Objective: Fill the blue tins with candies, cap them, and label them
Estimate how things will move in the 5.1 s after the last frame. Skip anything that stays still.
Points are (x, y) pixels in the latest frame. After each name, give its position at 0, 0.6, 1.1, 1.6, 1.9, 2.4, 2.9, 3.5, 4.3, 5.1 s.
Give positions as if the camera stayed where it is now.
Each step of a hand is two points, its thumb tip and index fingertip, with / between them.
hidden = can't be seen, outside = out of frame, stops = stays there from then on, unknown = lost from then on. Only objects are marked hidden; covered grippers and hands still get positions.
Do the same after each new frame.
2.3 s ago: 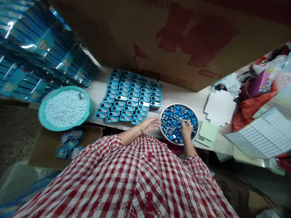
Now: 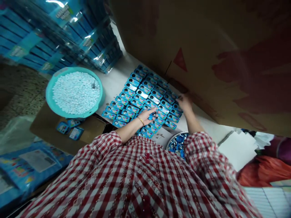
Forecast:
handful of blue caps: (153, 116) (152, 118) (153, 118) (154, 117) (153, 118) (154, 116) (147, 121) (155, 127) (154, 122) (146, 126)
left hand: (157, 108)/(157, 109) (156, 109)/(156, 111) (158, 110)/(158, 111) (159, 110)/(160, 110) (158, 111)/(159, 113) (156, 105)/(158, 113) (146, 109)/(152, 118) (159, 119)/(160, 122) (159, 120)/(155, 121) (153, 123)/(151, 119)
right hand: (172, 99)/(173, 97) (181, 103)/(180, 105) (176, 105)/(176, 101) (159, 112)/(158, 110) (173, 110)/(173, 109) (173, 111)/(174, 106) (162, 114)/(161, 108) (162, 121)/(162, 121) (160, 116)/(160, 115) (167, 121)/(170, 115)

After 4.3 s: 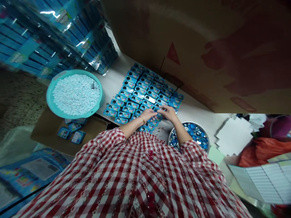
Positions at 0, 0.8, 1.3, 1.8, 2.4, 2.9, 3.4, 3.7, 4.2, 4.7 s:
handful of blue caps: (154, 116) (147, 120) (148, 121) (144, 109) (147, 104) (148, 105) (145, 107) (146, 108) (145, 107) (148, 105)
left hand: (159, 114)/(155, 114) (153, 116)/(151, 113) (152, 115)/(154, 113) (145, 104)/(146, 104) (148, 101)/(150, 98) (149, 103)/(150, 100) (147, 103)/(147, 102) (147, 105)/(149, 102) (147, 106)/(148, 101) (145, 98)/(149, 100)
right hand: (159, 110)/(160, 110) (167, 115)/(168, 109) (154, 116)/(152, 114) (167, 88)/(168, 84) (149, 105)/(145, 100) (164, 93)/(163, 92) (163, 91)/(165, 86) (164, 112)/(162, 109) (162, 97)/(161, 95) (154, 99)/(153, 96)

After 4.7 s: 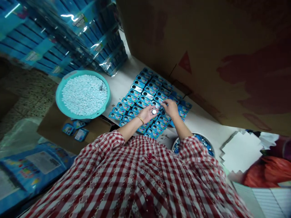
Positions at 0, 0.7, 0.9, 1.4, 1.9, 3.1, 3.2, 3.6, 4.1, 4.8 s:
handful of blue caps: hidden hidden hidden hidden (201, 160) (153, 129) (153, 129) (152, 127) (148, 121) (150, 122)
left hand: (152, 104)/(156, 107) (151, 113)/(152, 112) (151, 114)/(151, 113) (163, 124)/(164, 123) (174, 138)/(175, 140) (156, 121)/(158, 122) (156, 121)/(157, 123) (155, 119)/(158, 123) (152, 120)/(153, 116) (153, 120)/(154, 117)
right hand: (161, 105)/(160, 102) (166, 108)/(167, 103) (165, 108)/(166, 103) (184, 150)/(193, 146) (197, 155)/(195, 152) (154, 126)/(151, 123) (154, 124)/(152, 123) (156, 123)/(155, 120) unknown

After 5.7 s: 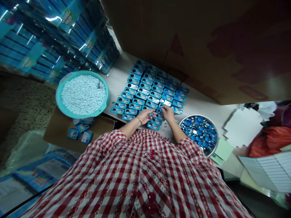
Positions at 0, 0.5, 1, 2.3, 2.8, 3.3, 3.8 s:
handful of blue caps: (151, 115) (147, 113) (149, 119) (145, 116) (143, 115) (140, 118) (144, 118)
left hand: (154, 111)/(155, 111) (150, 107)/(151, 107) (152, 112)/(153, 113) (149, 113)/(147, 111) (149, 113)/(145, 112) (142, 112)/(143, 113) (142, 110)/(146, 114)
right hand: (162, 108)/(159, 107) (162, 105)/(163, 100) (155, 112)/(151, 111) (158, 112)/(156, 111) (156, 115)/(158, 110) (155, 119)/(155, 116) (149, 117)/(148, 115)

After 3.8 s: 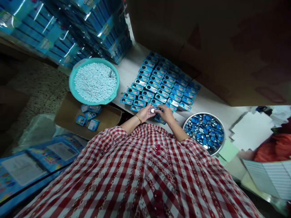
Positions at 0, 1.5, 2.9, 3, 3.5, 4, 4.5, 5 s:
handful of blue caps: hidden hidden (180, 123) (177, 121) (155, 104) (154, 96) (151, 90) (148, 86)
left hand: (152, 103)/(155, 108) (163, 111)/(161, 109) unknown

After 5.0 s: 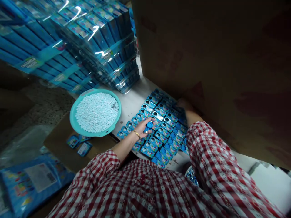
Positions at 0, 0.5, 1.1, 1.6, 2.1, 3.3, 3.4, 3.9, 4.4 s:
handful of blue caps: (149, 126) (152, 123) (156, 123) (154, 121) (148, 124) (151, 123) (151, 123) (149, 127) (152, 131)
left hand: (152, 116)/(154, 118) (153, 114)/(155, 118) (160, 118)/(161, 116) (157, 113)/(157, 116) (149, 114)/(151, 118) (153, 115)/(154, 118) (153, 115)/(154, 118) (152, 118)/(152, 122) (156, 122)/(157, 130)
right hand: (173, 103)/(174, 102) (153, 118)/(152, 118) (161, 118)/(161, 118) (172, 110)/(173, 107) (171, 109)/(173, 105) (163, 115)/(163, 112) (155, 119)/(153, 117) (167, 118)/(168, 114) (154, 123)/(154, 123)

